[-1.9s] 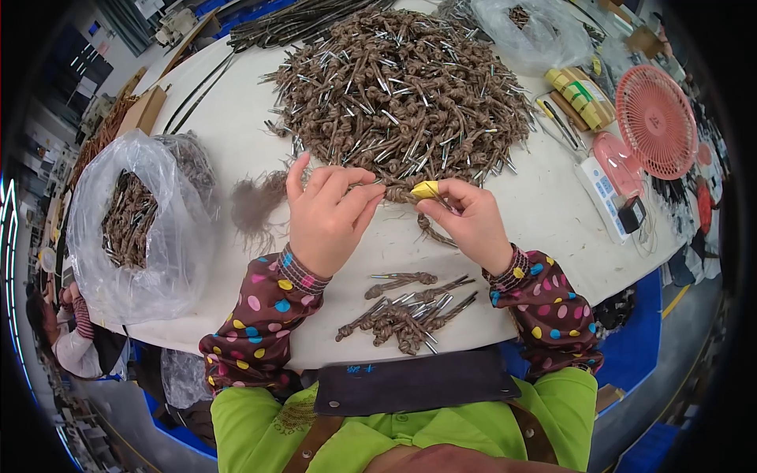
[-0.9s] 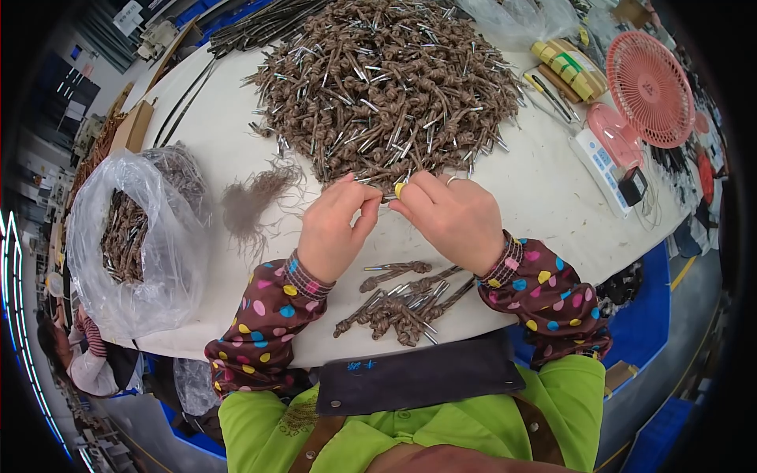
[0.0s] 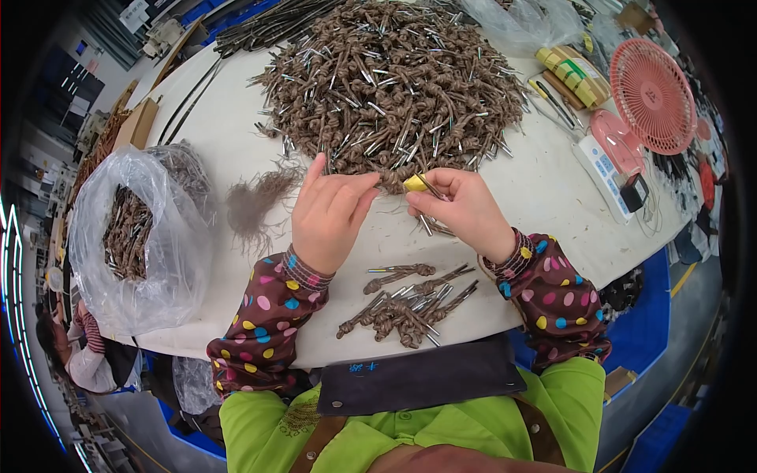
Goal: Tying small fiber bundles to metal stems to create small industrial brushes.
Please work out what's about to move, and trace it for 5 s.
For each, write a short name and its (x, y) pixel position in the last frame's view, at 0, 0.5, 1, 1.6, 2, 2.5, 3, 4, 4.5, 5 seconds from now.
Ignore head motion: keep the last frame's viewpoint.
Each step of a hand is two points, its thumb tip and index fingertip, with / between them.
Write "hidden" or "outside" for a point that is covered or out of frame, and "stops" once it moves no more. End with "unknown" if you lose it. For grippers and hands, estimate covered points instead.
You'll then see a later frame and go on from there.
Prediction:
knotted brown cord with metal tips: (408, 193) (398, 198) (403, 202) (396, 200) (401, 205) (398, 210) (402, 220) (387, 202) (391, 204) (407, 208)
small metal thread snips: (433, 190) (426, 202) (409, 206) (429, 201) (420, 205) (430, 191) (437, 188) (424, 215) (431, 211) (439, 180)
left hand: (370, 192)/(368, 171) (368, 193)/(369, 188) (383, 206)/(385, 201) (358, 188)/(357, 178) (376, 206)/(394, 185) (381, 214)/(386, 207) (383, 224)/(386, 218) (384, 215)/(383, 207) stops
right hand: (409, 197)/(410, 192) (405, 207)/(412, 199) (404, 215)/(428, 202) (406, 212)/(418, 193) (417, 212)/(422, 195) (408, 204)/(419, 191) (412, 201)/(416, 188) (407, 223)/(423, 214) (408, 220)/(423, 203) (413, 195)/(414, 186)

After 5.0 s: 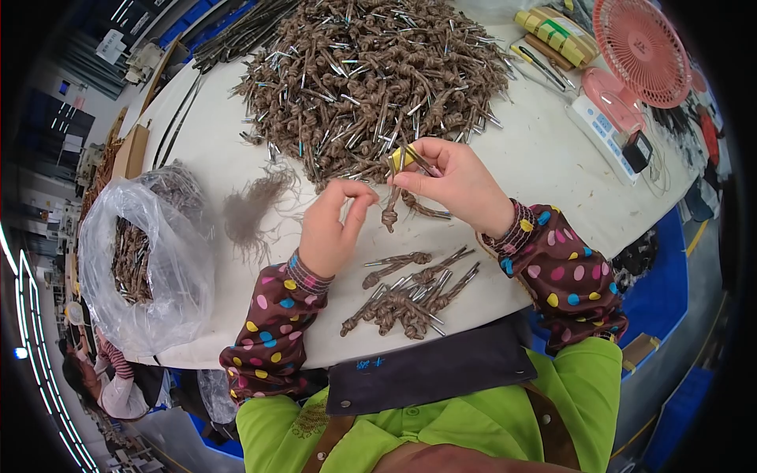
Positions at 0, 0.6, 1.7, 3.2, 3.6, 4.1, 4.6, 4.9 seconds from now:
knotted brown cord with metal tips: (394, 196) (396, 195) (398, 199) (398, 198) (395, 202) (398, 201) (371, 187) (375, 188)
small metal thread snips: (423, 163) (423, 173) (422, 168) (420, 175) (413, 182) (423, 167) (428, 156) (412, 199)
left hand: (371, 204)/(369, 196) (381, 213)/(386, 191) (382, 215)/(383, 205) (388, 213)/(381, 178) (384, 212)/(387, 206) (385, 214)/(384, 206) (362, 199)/(365, 194) (368, 200)/(368, 195)
right hand: (397, 183)/(398, 173) (398, 183)/(400, 168) (396, 182)/(394, 171) (398, 183)/(401, 166) (396, 192)/(399, 171) (397, 179)/(397, 162) (405, 179)/(412, 155) (393, 211)/(409, 199)

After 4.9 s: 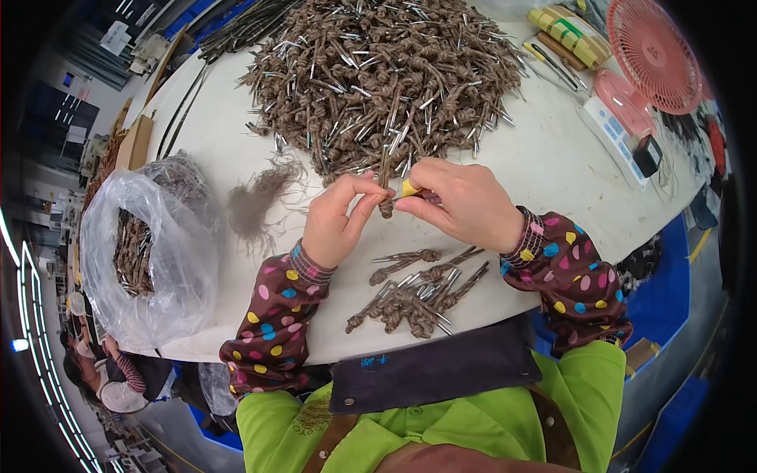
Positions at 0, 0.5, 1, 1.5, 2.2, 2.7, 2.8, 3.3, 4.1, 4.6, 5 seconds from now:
knotted brown cord with metal tips: (386, 182) (395, 188) (396, 210) (405, 267) stops
knotted brown cord with metal tips: (433, 206) (433, 206) (433, 206) (433, 206) (419, 194) (400, 190) (402, 187) (389, 201) (393, 198) (396, 195) (402, 171)
small metal thread snips: (423, 195) (423, 199) (420, 197) (420, 251) (432, 192) (432, 182) (442, 175) (428, 181) (398, 191) (422, 195) (443, 172)
left hand: (378, 194)/(379, 190) (386, 202)/(386, 196) (385, 208)/(384, 206) (376, 196)/(362, 176) (308, 211)/(308, 207) (376, 205)/(385, 172) (378, 197)/(385, 171) (366, 187)/(364, 177) (379, 198)/(376, 192) (362, 182)/(364, 179) (337, 178)/(330, 155)
right hand: (404, 207)/(421, 195) (404, 210)/(420, 196) (412, 204)/(411, 175) (414, 271)/(412, 256) (437, 200)/(437, 187) (422, 196)/(422, 186) (423, 192)/(422, 186) (409, 200)/(405, 202) (407, 200)/(425, 192) (401, 207)/(402, 166) (412, 184)/(413, 160)

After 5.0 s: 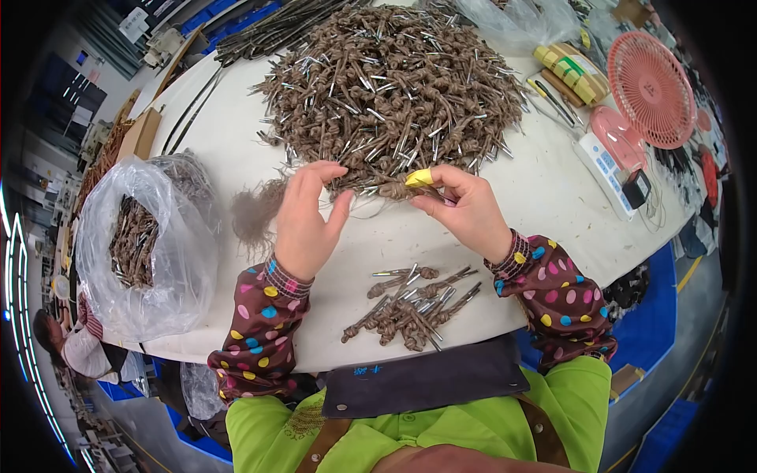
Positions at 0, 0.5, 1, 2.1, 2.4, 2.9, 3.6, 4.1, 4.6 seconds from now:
knotted brown cord with metal tips: (410, 192) (403, 200) (405, 208) (416, 201) (411, 208) (398, 224) (409, 247) (413, 246) (395, 225)
small metal thread snips: (442, 196) (431, 203) (424, 197) (433, 183) (422, 191) (419, 213) (406, 222) (424, 219) (425, 211)
left hand: (343, 194)/(339, 171) (389, 215)/(381, 183) (361, 197)/(368, 184) (352, 190)/(337, 162) (373, 203)/(377, 180) (364, 206)/(370, 200) (382, 220)/(385, 215) (385, 220)/(386, 217) (368, 204)/(370, 201)
right hand: (413, 205)/(416, 183) (407, 210)/(410, 190) (403, 211)/(400, 208) (408, 197)/(411, 199) (404, 205)/(406, 211) (396, 224)/(399, 229) (403, 231)/(422, 216) (405, 230)/(425, 215) (404, 228)/(416, 206)

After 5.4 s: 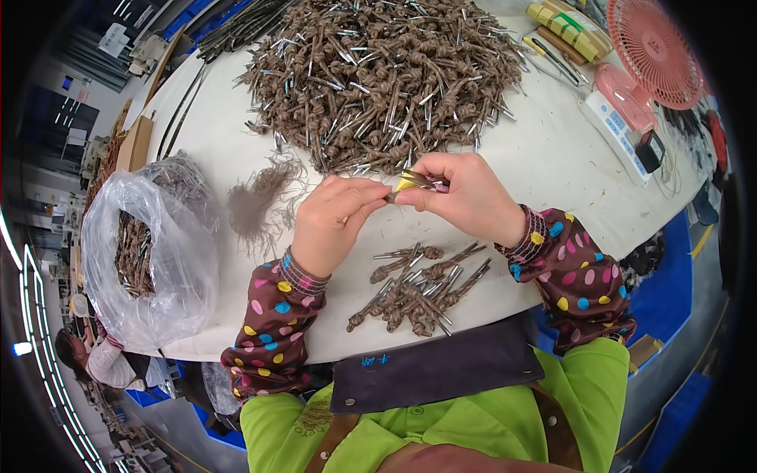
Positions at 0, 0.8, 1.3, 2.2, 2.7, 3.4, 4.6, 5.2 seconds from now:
knotted brown cord with metal tips: (400, 193) (375, 186) (375, 189) (383, 191) (414, 179) (412, 192) (387, 186) (393, 199)
small metal thread snips: (426, 182) (446, 149) (417, 197) (440, 160) (446, 150) (441, 155) (421, 198) (431, 174)
left hand: (374, 202)/(382, 187) (373, 201)/(376, 199) (373, 200)/(377, 194) (382, 205)/(382, 201) (351, 180)/(343, 149) (380, 205)/(385, 200) (377, 202)/(376, 196) (370, 197)/(374, 194)
right hand: (404, 198)/(415, 188) (418, 169)/(425, 153) (396, 208)/(416, 194) (403, 183)/(415, 169) (415, 170)/(418, 162) (414, 178)/(415, 170) (400, 211)/(419, 194) (412, 191)/(415, 167)

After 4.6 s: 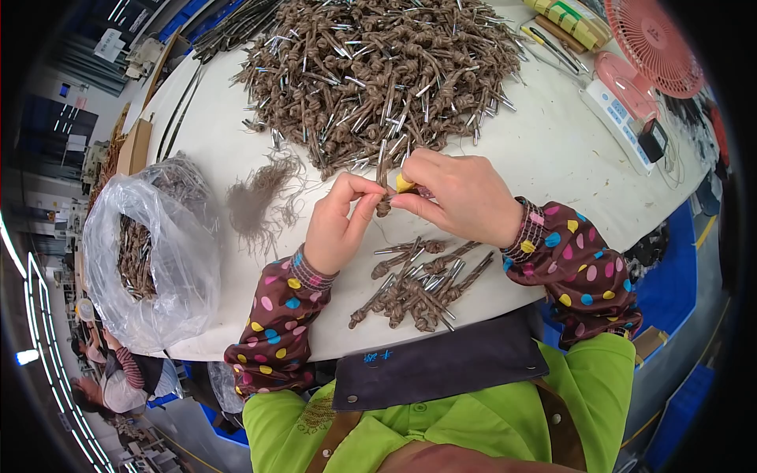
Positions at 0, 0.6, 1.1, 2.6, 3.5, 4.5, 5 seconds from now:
knotted brown cord with metal tips: (383, 180) (390, 193) (399, 212) (406, 273) stops
small metal thread snips: (419, 190) (428, 167) (427, 182) (438, 160) (414, 168) (423, 170) (425, 170)
left hand: (374, 197)/(374, 190) (367, 191)/(371, 189) (360, 217)/(368, 194) (352, 165)/(356, 140) (364, 171)/(363, 160) (349, 153)/(353, 150) (371, 171)/(380, 148)
right hand: (398, 205)/(416, 186) (409, 184)/(411, 160) (413, 203)/(415, 187) (407, 170)/(409, 162) (403, 180)/(423, 158) (406, 176)/(414, 157) (411, 176)/(419, 180)

